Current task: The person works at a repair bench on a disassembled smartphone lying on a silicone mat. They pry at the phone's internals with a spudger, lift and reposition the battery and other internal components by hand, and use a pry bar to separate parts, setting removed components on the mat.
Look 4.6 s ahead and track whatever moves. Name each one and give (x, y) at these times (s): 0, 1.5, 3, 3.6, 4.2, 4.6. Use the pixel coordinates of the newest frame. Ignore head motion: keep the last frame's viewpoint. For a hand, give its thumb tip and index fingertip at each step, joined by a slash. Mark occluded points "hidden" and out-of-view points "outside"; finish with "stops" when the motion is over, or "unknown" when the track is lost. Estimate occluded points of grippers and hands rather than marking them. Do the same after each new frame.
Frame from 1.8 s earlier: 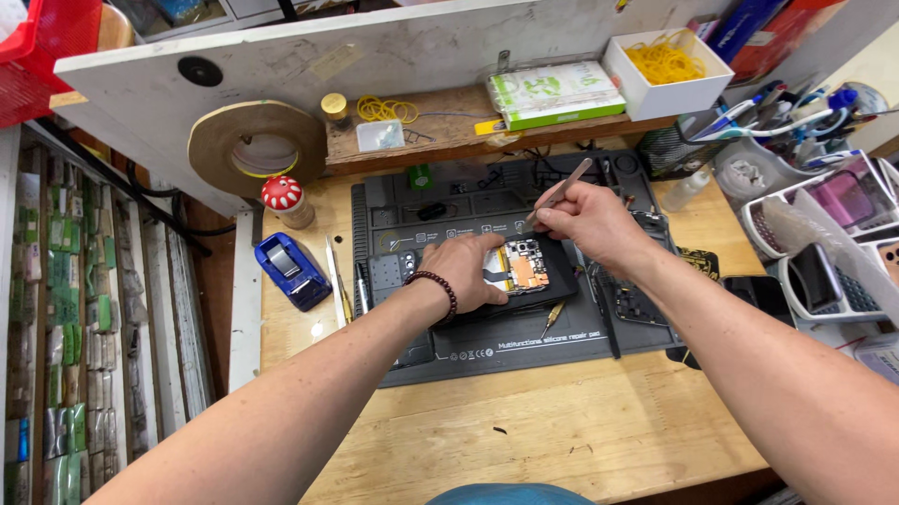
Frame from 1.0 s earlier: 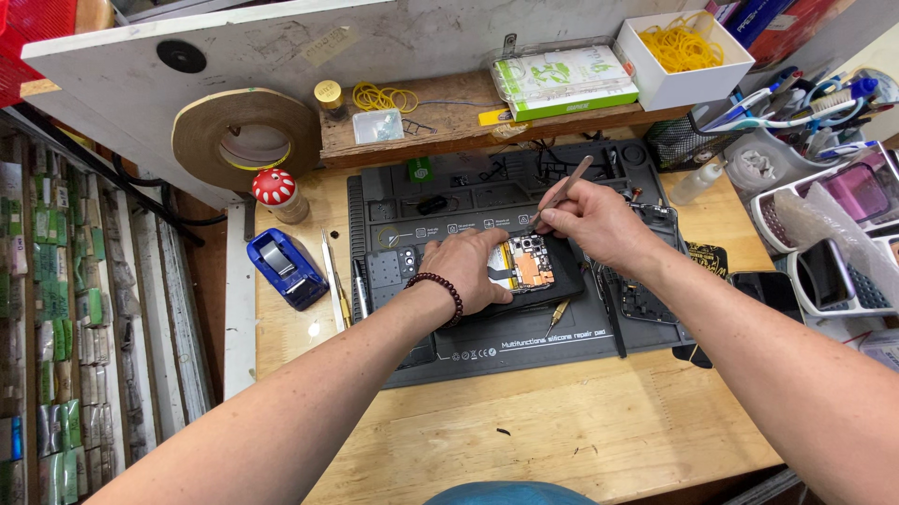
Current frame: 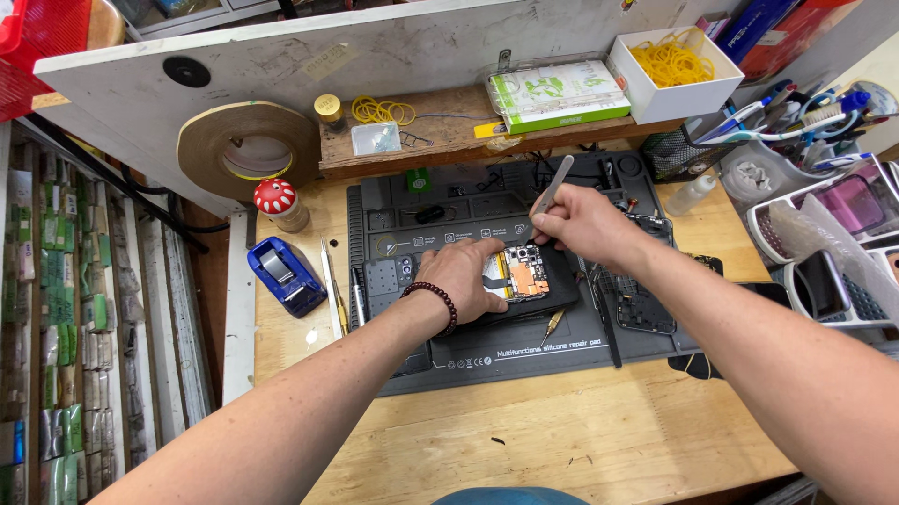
metal tweezers: (549, 196) (546, 201) (586, 337) stops
left hand: (504, 312)/(501, 248) (507, 316)/(501, 250) (515, 320)/(510, 246) stops
right hand: (535, 220)/(535, 220) (532, 220)/(531, 223) (616, 334)/(618, 325) (578, 305)/(582, 284) (546, 301)/(553, 261) (543, 286)/(564, 265)

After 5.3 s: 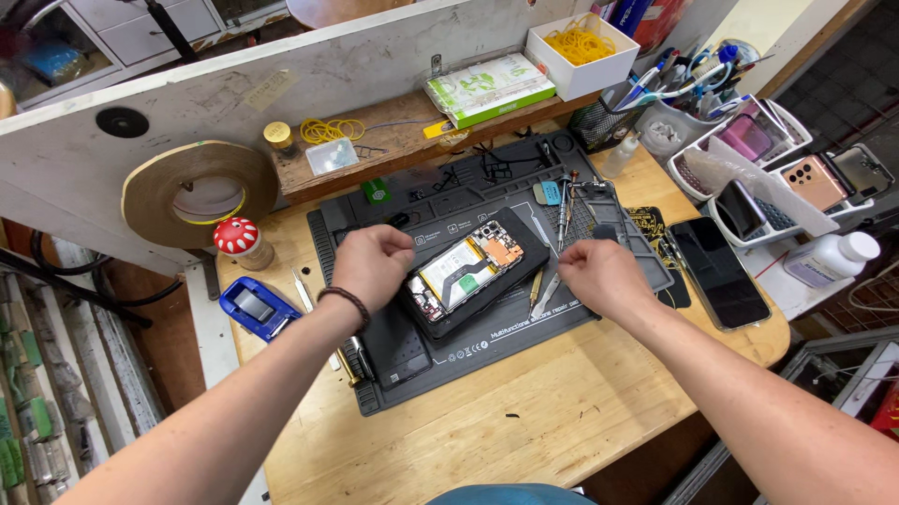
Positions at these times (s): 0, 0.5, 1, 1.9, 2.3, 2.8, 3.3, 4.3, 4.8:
left hand: (413, 256)/(408, 245) (444, 279)/(433, 260) (466, 312)/(445, 252) (465, 310)/(445, 252) (465, 310)/(445, 252) (463, 311)/(442, 252) (464, 311)/(442, 250) (490, 315)/(456, 229) (491, 314)/(457, 229)
right hand: (561, 269)/(566, 265) (536, 271)/(529, 255) (502, 268)/(488, 233) (494, 243)/(480, 235) (477, 263)/(469, 234) (488, 244)/(487, 226) (493, 253)/(486, 230) (559, 296)/(550, 287) (563, 271)/(584, 246)

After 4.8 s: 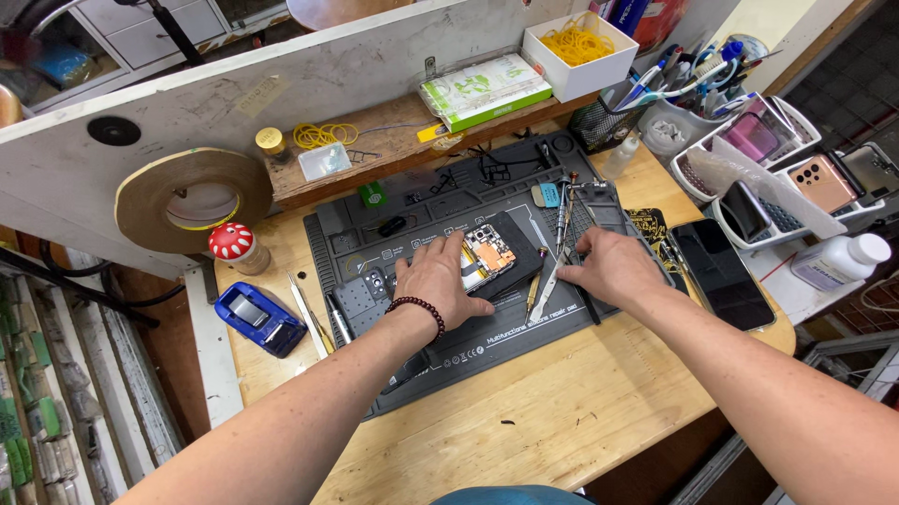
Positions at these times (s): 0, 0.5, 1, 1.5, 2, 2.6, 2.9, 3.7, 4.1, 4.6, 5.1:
black spudger: (586, 297) (587, 291) (578, 267) (536, 252) (538, 260) (536, 257) (539, 259) (537, 255) (534, 229) (511, 217) (503, 213)
left hand: (491, 316)/(456, 230) (492, 317)/(458, 231) (493, 316)/(457, 229) (492, 318)/(456, 231) (492, 316)/(456, 231) (495, 282)/(459, 233) stops
right hand: (565, 272)/(586, 247) (593, 255)/(591, 243) (570, 238)/(552, 234) (534, 257)/(529, 252) (529, 266)/(523, 259) (529, 263)/(526, 259) (527, 265)/(527, 261) (528, 260)/(529, 257) (530, 243)/(528, 235) (497, 236)/(499, 244) (494, 229)/(497, 240)

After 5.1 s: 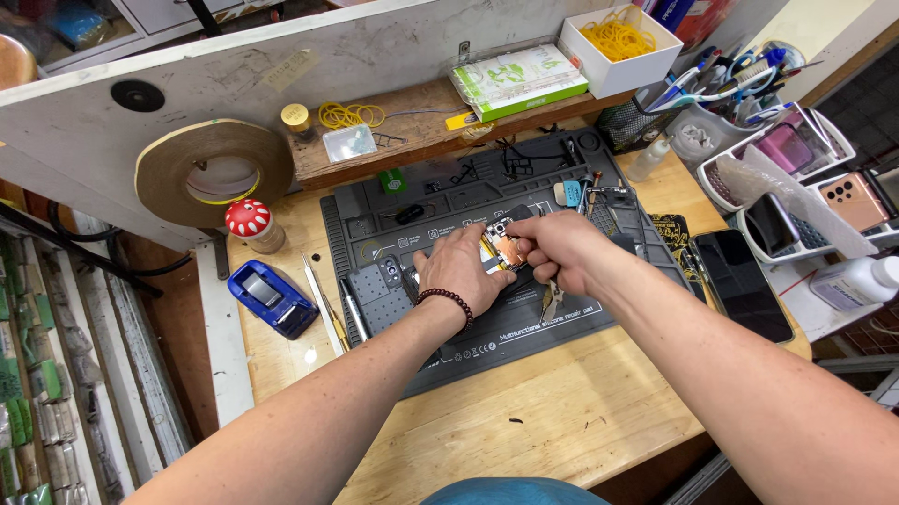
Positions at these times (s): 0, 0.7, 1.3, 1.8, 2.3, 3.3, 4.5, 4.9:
black spudger: (540, 220) (538, 211) (538, 211) (510, 225) (506, 198) (702, 232) (694, 181) (561, 211)
small camera module: hidden hidden hidden (499, 226) hidden hidden (659, 190) (659, 190)
right hand: (512, 227)/(514, 238) (505, 229)/(516, 234) (508, 230)/(516, 234) (502, 237)/(500, 218) (512, 225)/(512, 220) (675, 243)/(676, 247) (670, 194)/(672, 195) (546, 221)/(539, 205)

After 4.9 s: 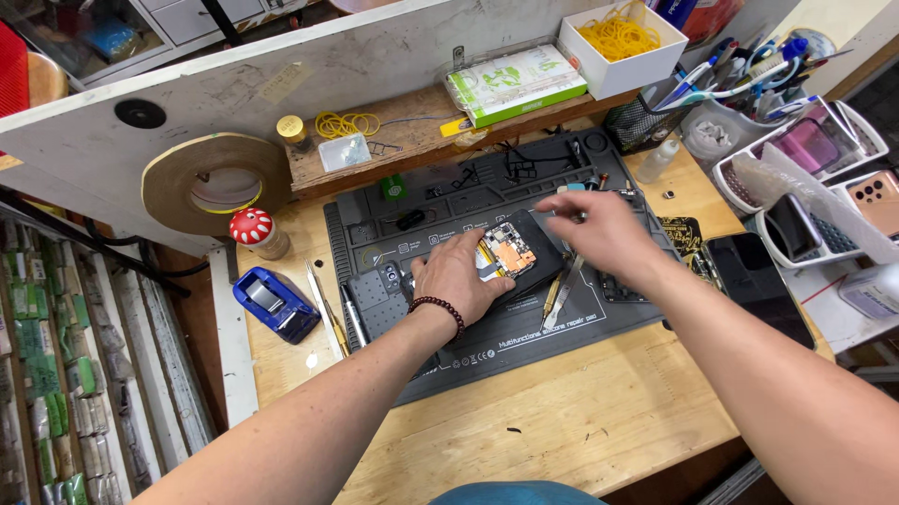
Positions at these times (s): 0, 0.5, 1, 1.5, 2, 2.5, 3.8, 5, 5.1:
black spudger: (565, 215) (527, 216) (507, 196) (545, 222) (536, 232) (536, 232) (545, 218) stops
right hand: (549, 225)/(542, 209) (516, 229)/(509, 216) (510, 221)/(510, 214) (531, 230)/(528, 223) (527, 240)/(523, 226) (531, 239)/(521, 227) (527, 229)/(522, 227) (529, 225)/(527, 220) (530, 229)/(531, 223)

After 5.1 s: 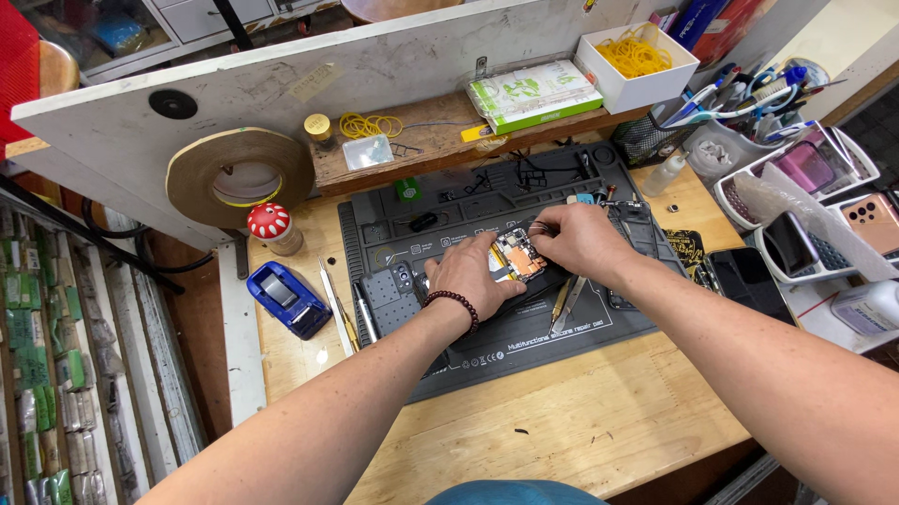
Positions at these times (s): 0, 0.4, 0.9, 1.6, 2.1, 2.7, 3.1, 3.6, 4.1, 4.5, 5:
black spudger: (544, 230) (537, 225) (531, 224) (554, 240) (551, 242) (556, 229) (546, 230) (549, 231) (550, 239) (563, 249) (567, 240)
right hand: (535, 238)/(536, 232) (531, 237)/(535, 234) (531, 236)/(538, 229) (538, 248)/(540, 247) (533, 250)/(536, 248) (546, 242)/(535, 242) (538, 246)/(527, 243) (547, 247)/(533, 240) (546, 244)/(537, 235) (546, 254)/(539, 244) (537, 252)/(544, 260)

